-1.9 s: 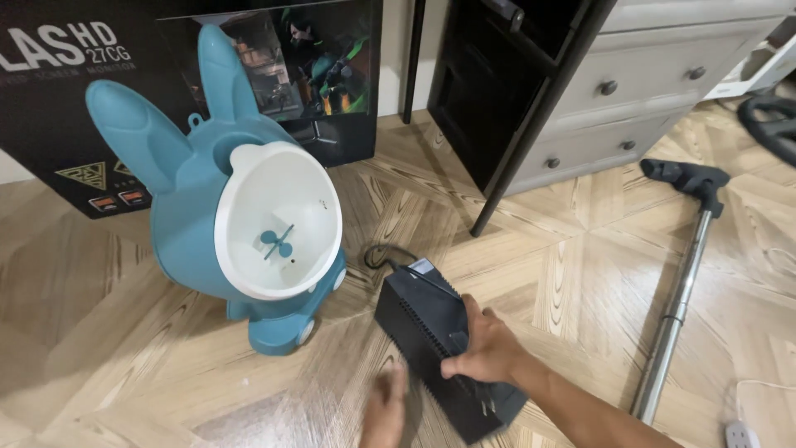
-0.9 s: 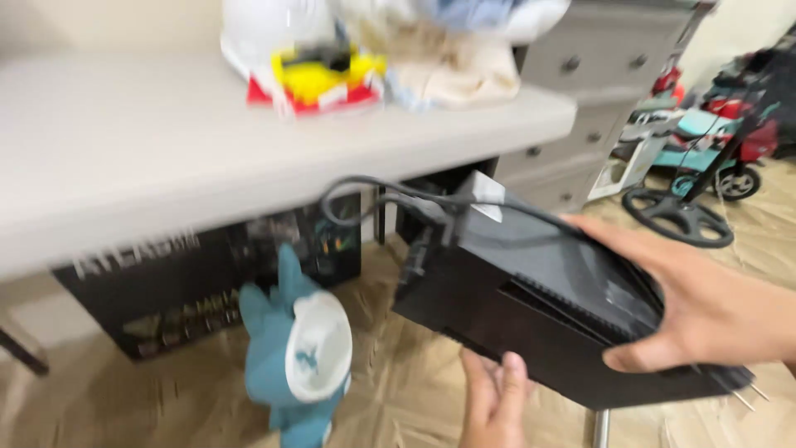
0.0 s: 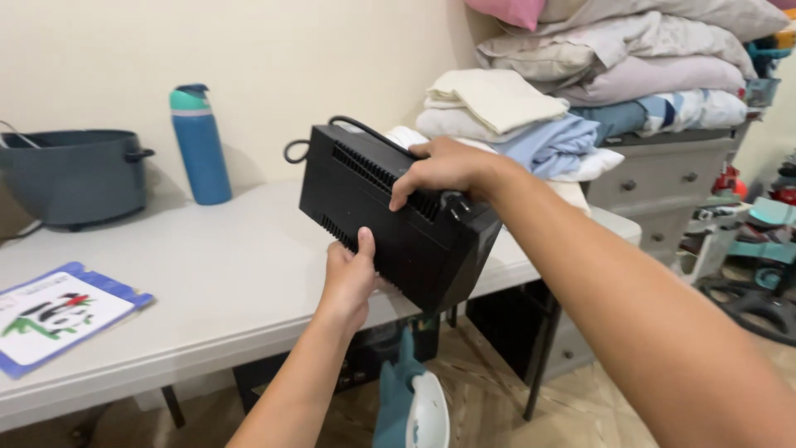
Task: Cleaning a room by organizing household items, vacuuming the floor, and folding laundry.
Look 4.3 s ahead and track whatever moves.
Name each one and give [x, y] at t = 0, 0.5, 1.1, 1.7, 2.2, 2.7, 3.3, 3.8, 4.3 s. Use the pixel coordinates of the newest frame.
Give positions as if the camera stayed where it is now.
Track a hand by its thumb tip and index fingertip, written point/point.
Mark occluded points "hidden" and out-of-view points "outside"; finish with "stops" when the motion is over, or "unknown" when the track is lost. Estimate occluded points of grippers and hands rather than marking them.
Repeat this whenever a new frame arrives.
black UPS power unit with cord: [396, 218] [368, 215] [372, 209] [383, 211] [393, 161] stops
teal bunny-shaped child urinal: [410, 401] [410, 401] [410, 401] [410, 401] [406, 415] [391, 353] [433, 432] outside outside
left hand: [367, 230]/[372, 248] [348, 223]/[351, 243] [403, 252]/[353, 227] [398, 246]/[340, 203] [405, 325]/[397, 298] [398, 404]/[362, 374] outside outside outside
right hand: [401, 206]/[406, 173] [362, 193]/[377, 198] [350, 196]/[378, 194] [476, 234]/[479, 250] [425, 396]/[434, 387] [378, 367]/[417, 336] [466, 434]/[479, 402] outside/[455, 380] [489, 409]/[432, 302]

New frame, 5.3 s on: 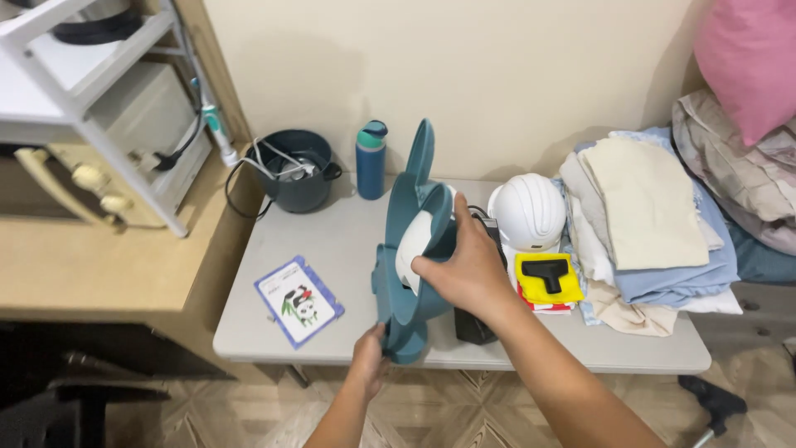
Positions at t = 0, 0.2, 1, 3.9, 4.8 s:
teal bunny-shaped child urinal: [414, 255] [406, 252] [424, 236] stops
light grey folding table: [448, 311] [448, 311] [448, 311] [434, 301] [439, 307]
left hand: [380, 324]/[392, 323] [383, 324]/[389, 313] [374, 332]/[379, 329] [341, 362]/[344, 373] [345, 357]/[311, 390]
right hand: [418, 263]/[459, 196] [396, 247]/[447, 190] [505, 299]/[534, 280] [553, 360]/[593, 377] [553, 374]/[594, 392]

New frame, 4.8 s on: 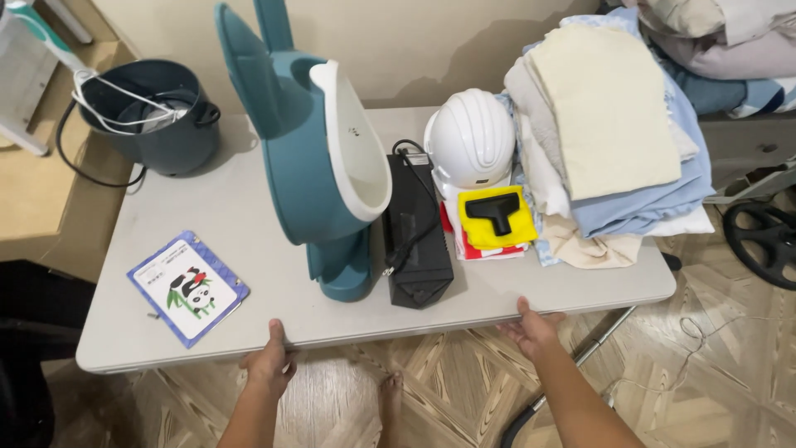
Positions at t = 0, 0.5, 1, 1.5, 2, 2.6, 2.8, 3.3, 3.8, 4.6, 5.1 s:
light grey folding table: [376, 249] [382, 247] [383, 243] [381, 249] [370, 248] [342, 242] stops
white and teal electric toothbrush with charger: [44, 34] [44, 34] [44, 34] [44, 34] [44, 34] [44, 34] [44, 34] [44, 34] [44, 34] [82, 36] [38, 17]
left hand: [277, 321]/[245, 362] [284, 318]/[260, 356] [280, 319]/[258, 351] [271, 316]/[250, 346] [260, 317]/[263, 333] [114, 328]/[113, 327] [52, 302]/[61, 298] [67, 165]/[81, 172] [88, 73]/[97, 79] outside/[26, 45] [50, 63]/[102, 80]
right hand: [518, 302]/[561, 313] [524, 305]/[566, 319] [525, 312]/[550, 318] [526, 321]/[547, 326] [507, 328]/[514, 327] [262, 368]/[277, 355] [179, 347]/[198, 324] [167, 153]/[178, 150] [102, 58]/[114, 45] [116, 88]/[135, 92] [51, 61]/[81, 55]

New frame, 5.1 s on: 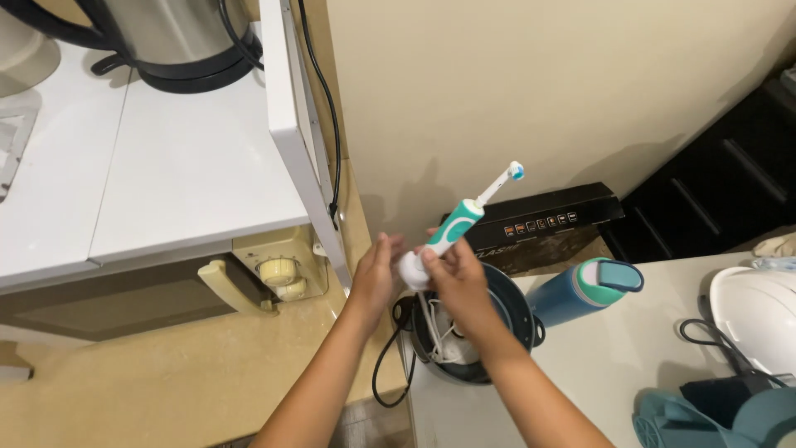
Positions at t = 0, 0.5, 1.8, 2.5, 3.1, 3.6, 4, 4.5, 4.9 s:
white and teal electric toothbrush with charger: [456, 227] [426, 278] [427, 268] hidden hidden hidden hidden hidden hidden
left hand: [381, 236]/[398, 236] [390, 305]/[382, 292] outside/[559, 445] outside outside outside outside outside outside
right hand: [428, 251]/[428, 233] [425, 313]/[435, 298] outside outside outside outside outside outside outside

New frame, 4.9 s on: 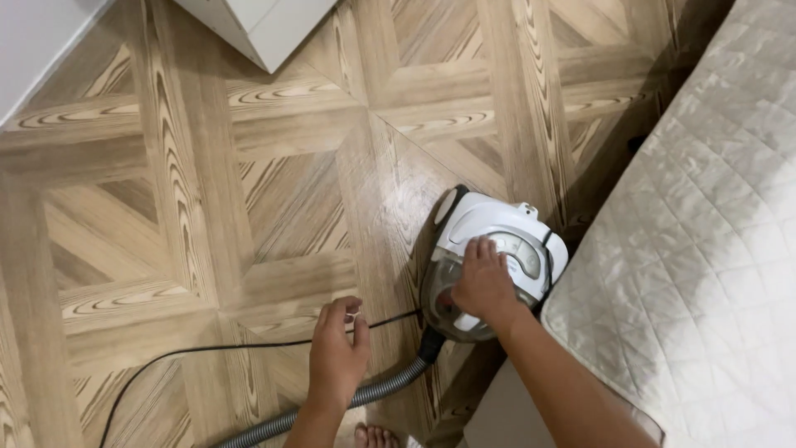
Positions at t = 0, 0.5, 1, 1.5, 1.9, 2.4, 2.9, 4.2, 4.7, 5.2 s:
left hand: [362, 318]/[360, 306] [211, 420]/[204, 408] outside outside outside outside unknown
right hand: [459, 288]/[475, 239] [296, 396]/[286, 363] outside outside outside outside unknown

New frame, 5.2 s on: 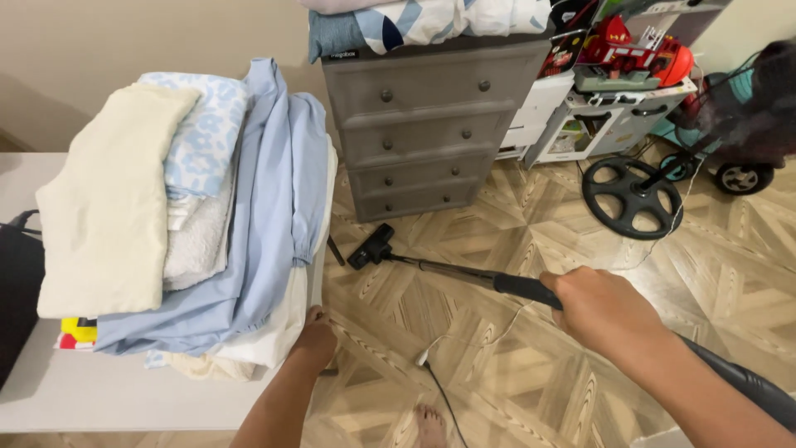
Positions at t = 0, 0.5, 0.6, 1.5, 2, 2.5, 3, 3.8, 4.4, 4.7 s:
light grey folding table: [62, 367] [10, 374] outside outside outside outside stops
vacuum wand with floor head and hose: [475, 276] [481, 285] [480, 286] [498, 271] [507, 265] [503, 256] [426, 217] [299, 169] [287, 145] [282, 159]
left hand: [326, 344]/[322, 348] [302, 395]/[303, 390] [297, 409]/[295, 409] outside [307, 429]/[306, 422] [491, 268]/[498, 285] [444, 219]/[456, 229] [309, 184]/[327, 186] [299, 149]/[309, 156] [300, 165]/[305, 167]
right hand: [562, 312]/[549, 289] [567, 324]/[550, 297] [570, 328]/[552, 297] [588, 290]/[564, 271] [599, 293]/[573, 270] [601, 282]/[569, 255] [585, 281]/[566, 259] [405, 199]/[389, 168] [389, 144]/[367, 123] [390, 140]/[364, 127]

